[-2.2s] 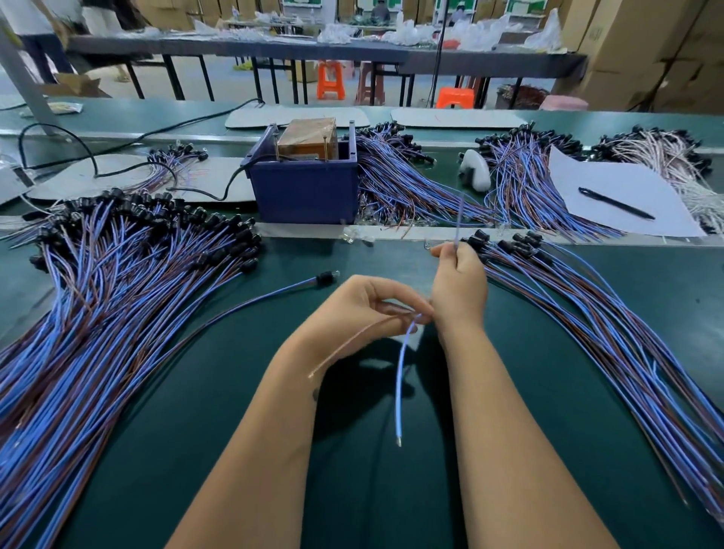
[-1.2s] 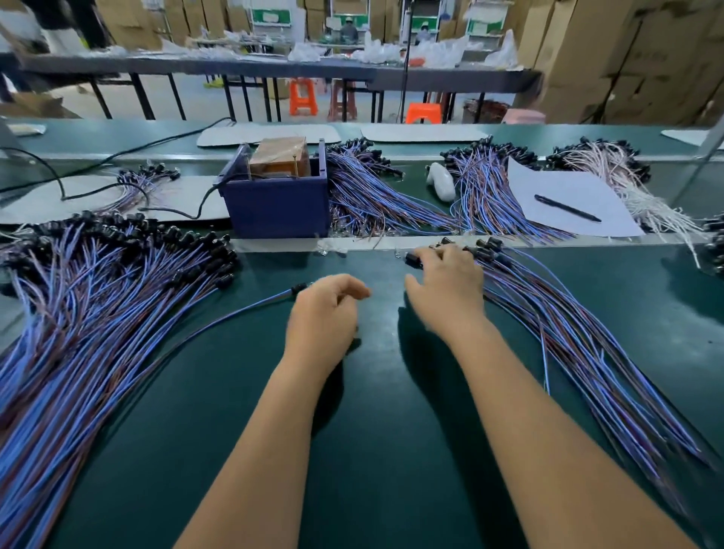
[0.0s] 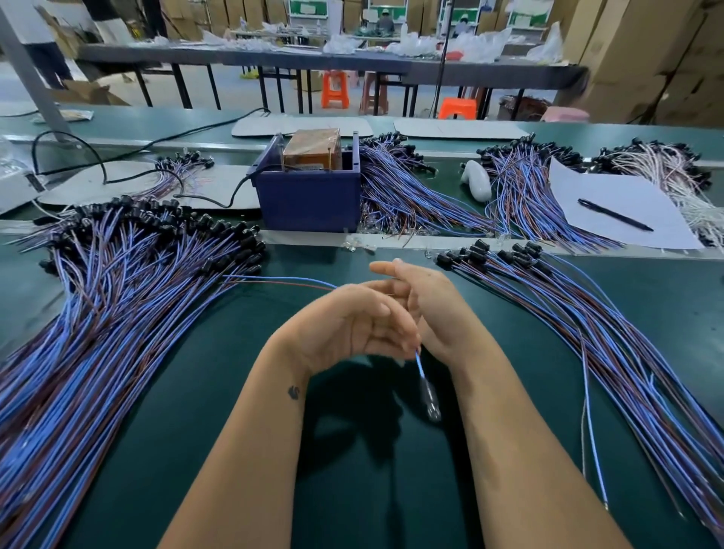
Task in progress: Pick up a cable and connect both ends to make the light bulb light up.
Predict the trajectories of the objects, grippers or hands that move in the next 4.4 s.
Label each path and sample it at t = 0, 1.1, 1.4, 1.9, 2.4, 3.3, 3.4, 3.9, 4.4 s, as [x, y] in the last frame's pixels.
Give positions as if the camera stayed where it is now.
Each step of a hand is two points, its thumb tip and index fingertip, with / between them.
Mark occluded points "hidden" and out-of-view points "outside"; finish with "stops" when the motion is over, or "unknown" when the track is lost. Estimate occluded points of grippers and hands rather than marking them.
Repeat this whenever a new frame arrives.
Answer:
blue and brown cable with bulb: [311, 283] [358, 297] [358, 303] [340, 302] [324, 296] [318, 294] stops
left hand: [389, 317]/[418, 337] [330, 265]/[337, 272] [348, 269]/[361, 271] [318, 260]/[333, 262] [300, 257]/[315, 254] [275, 256]/[291, 251] [271, 255]/[287, 250] stops
right hand: [391, 262]/[369, 270] [355, 289]/[350, 292] [354, 284]/[353, 291] [365, 266]/[360, 271] [349, 267]/[343, 268] stops

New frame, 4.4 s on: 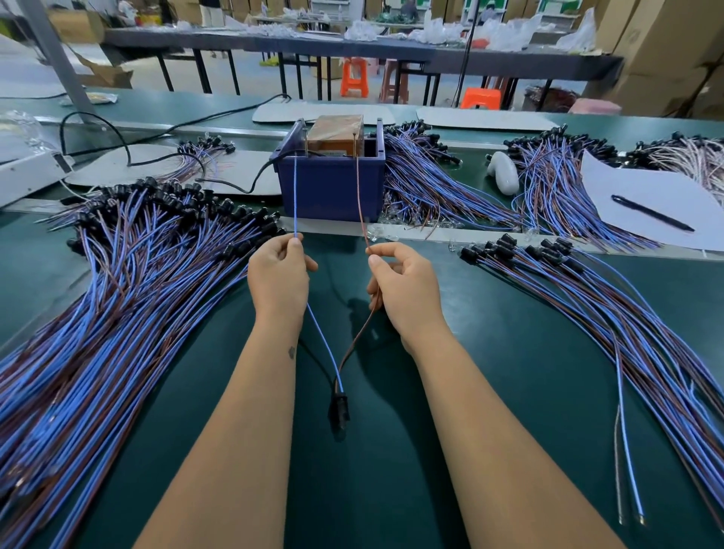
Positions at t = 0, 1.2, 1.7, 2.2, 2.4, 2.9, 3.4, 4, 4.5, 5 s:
blue and brown cable with bulb: [337, 281] [339, 280] [340, 280] [357, 286] [361, 290] [385, 272] [441, 353] [573, 335] hidden hidden
left hand: [290, 241]/[305, 237] [299, 240]/[315, 235] [300, 238]/[317, 232] [355, 236]/[371, 247] [338, 235]/[352, 242] [374, 260]/[376, 263] [401, 313]/[427, 313] [403, 304]/[425, 308] [408, 302]/[428, 308] [395, 273]/[402, 284]
right hand: [375, 258]/[366, 253] [372, 258]/[363, 251] [373, 258]/[363, 250] [357, 260]/[351, 260] [364, 262]/[350, 249] [450, 243]/[429, 244] [461, 255]/[447, 272] [482, 259]/[481, 252] [555, 287]/[553, 275] [403, 269]/[385, 268]

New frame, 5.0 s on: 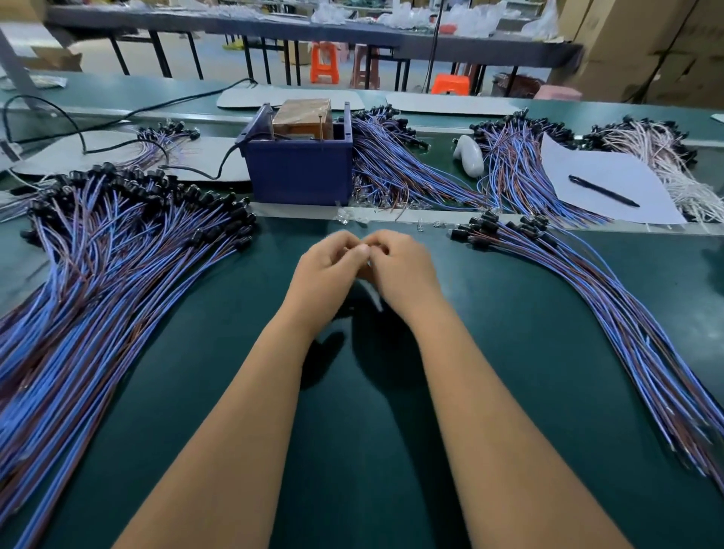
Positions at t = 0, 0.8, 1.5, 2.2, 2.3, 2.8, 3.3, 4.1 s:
blue and brown cable with bulb: hidden [139, 344] [260, 279] [377, 254] [355, 256] [342, 270] [324, 263] [322, 256]
left hand: [363, 251]/[370, 262] [233, 265]/[229, 238] [341, 221]/[375, 244] [302, 221]/[330, 237] [319, 225]/[340, 230] [341, 235]/[347, 241] [276, 227]/[288, 224] [271, 220]/[282, 218]
right hand: [372, 248]/[355, 248] [334, 259]/[319, 265] [379, 218]/[332, 228] [369, 227]/[355, 224] [350, 242]/[340, 242] [342, 251]/[335, 252] [355, 245]/[343, 240] [368, 234]/[359, 226]

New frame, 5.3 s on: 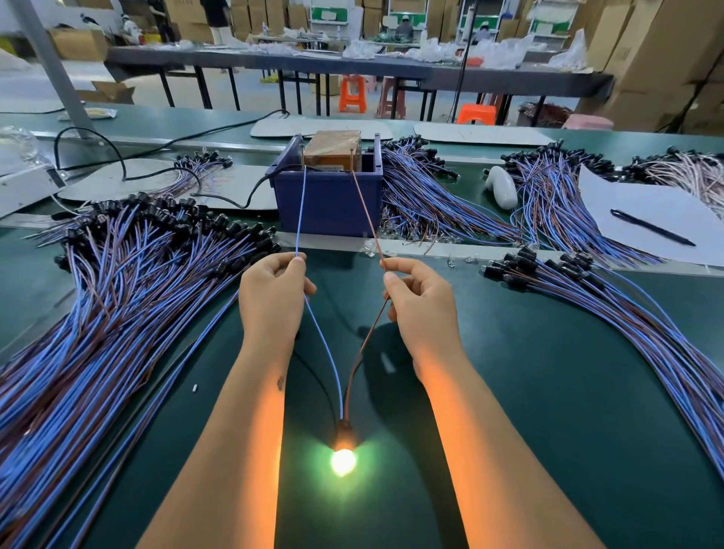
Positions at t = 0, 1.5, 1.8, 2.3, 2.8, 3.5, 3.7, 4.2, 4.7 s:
blue and brown cable with bulb: [344, 294] [452, 379] [513, 389] [670, 380] [641, 363] stops
blue and brown cable with bulb: hidden hidden hidden hidden hidden [169, 352] [180, 335] [227, 289] [413, 309]
blue and brown cable with bulb: hidden hidden hidden hidden hidden hidden [160, 373] [162, 405] [162, 405]
left hand: [295, 255]/[307, 254] [413, 351]/[448, 360] [407, 347]/[441, 353] [409, 337]/[440, 346] [301, 297]/[293, 290] [275, 275]/[287, 267] [276, 259]/[287, 258] [325, 245]/[340, 240] [415, 368]/[424, 379]
right hand: [389, 273]/[379, 263] [440, 272]/[433, 289] [474, 284]/[476, 298] [533, 297]/[547, 274] [389, 306]/[373, 298] [372, 306]/[363, 305] [382, 299]/[367, 299] [385, 282]/[361, 283] [401, 274]/[400, 266]

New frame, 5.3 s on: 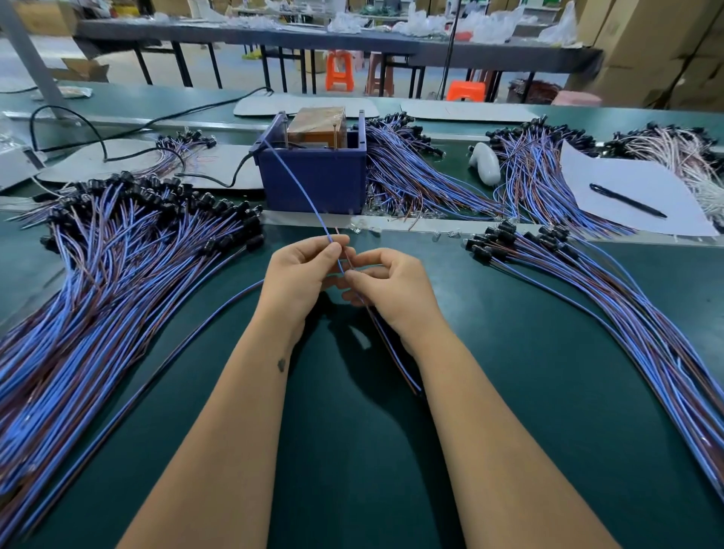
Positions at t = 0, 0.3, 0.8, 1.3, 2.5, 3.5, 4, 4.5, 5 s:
blue and brown cable with bulb: [348, 272] [348, 273] [347, 279] [349, 271] [333, 276] [329, 271] [330, 271] [336, 271] [312, 270]
left hand: [334, 248]/[349, 244] [335, 247]/[351, 245] [343, 252]/[359, 253] [348, 242]/[362, 223] [301, 243]/[312, 231] [290, 241]/[301, 229] [294, 241]/[305, 227] [308, 233]/[319, 223] [309, 226]/[312, 231]
right hand: [344, 275]/[351, 266] [351, 253]/[342, 271] [344, 273]/[337, 283] [344, 254]/[332, 257] [358, 246]/[344, 237] [365, 248]/[351, 240] [365, 249]/[351, 240] [361, 248]/[348, 238] [340, 268]/[327, 241]

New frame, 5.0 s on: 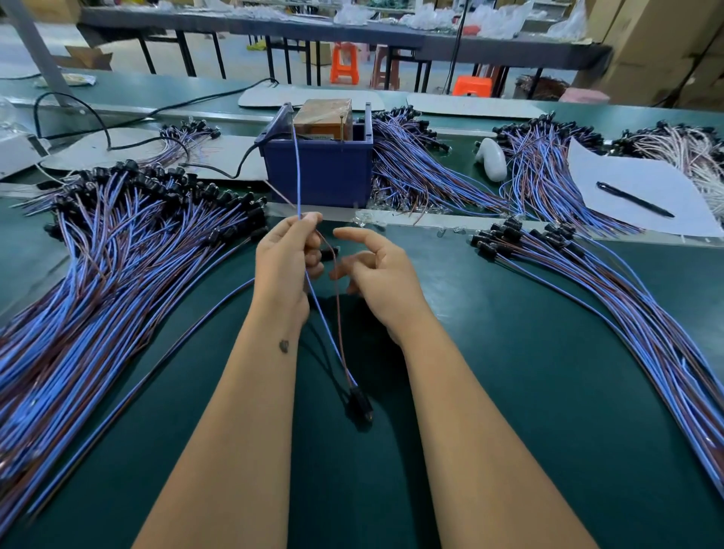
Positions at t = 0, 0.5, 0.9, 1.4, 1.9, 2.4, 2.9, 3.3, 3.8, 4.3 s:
blue and brown cable with bulb: [317, 263] [279, 260] [326, 240] [476, 331] [630, 330] hidden hidden hidden hidden hidden
blue and brown cable with bulb: [163, 359] [163, 359] [163, 359] [163, 359] [163, 359] [163, 359] [182, 335] [286, 243] [345, 224] [349, 248]
left hand: [314, 218]/[318, 223] [268, 230]/[276, 236] [285, 226]/[292, 225] [409, 319]/[449, 298] [408, 276]/[435, 268] [318, 255]/[333, 230] [301, 251]/[319, 234] [377, 224]/[407, 263] [388, 242]/[380, 294] [335, 223]/[340, 212]
right hand: [345, 261]/[332, 233] [333, 300]/[294, 241] [358, 231]/[342, 243] [459, 244]/[460, 267] [511, 260]/[528, 244] [378, 259]/[375, 245] [371, 261]/[361, 257] [399, 224]/[352, 241] [373, 243]/[371, 237] [347, 265]/[346, 261]

